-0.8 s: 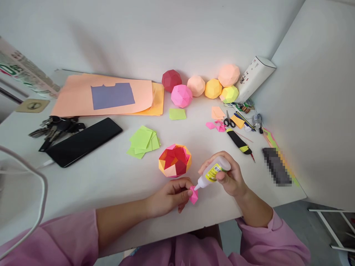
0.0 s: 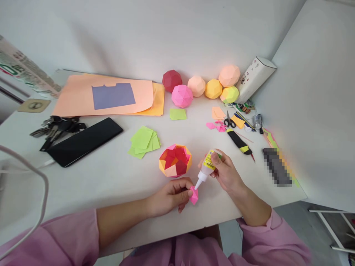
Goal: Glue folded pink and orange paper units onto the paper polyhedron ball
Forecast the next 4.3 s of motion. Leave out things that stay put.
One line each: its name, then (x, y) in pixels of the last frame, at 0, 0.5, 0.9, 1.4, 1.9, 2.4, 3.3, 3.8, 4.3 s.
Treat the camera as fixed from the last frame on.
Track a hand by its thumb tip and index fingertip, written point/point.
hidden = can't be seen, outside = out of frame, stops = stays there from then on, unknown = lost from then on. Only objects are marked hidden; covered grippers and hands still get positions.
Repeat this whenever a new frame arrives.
white glue bottle with yellow label: (209, 165) (209, 165) (213, 168) (216, 174) (216, 173) (214, 171) (216, 175) (218, 175) (217, 178)
right hand: (212, 151)/(209, 160) (211, 152)/(209, 160) (218, 166)/(213, 161) (215, 187)/(209, 172) (214, 183)/(209, 171) (213, 175)/(208, 168) (212, 183)/(209, 172) (213, 187)/(211, 174) (214, 190)/(210, 176)

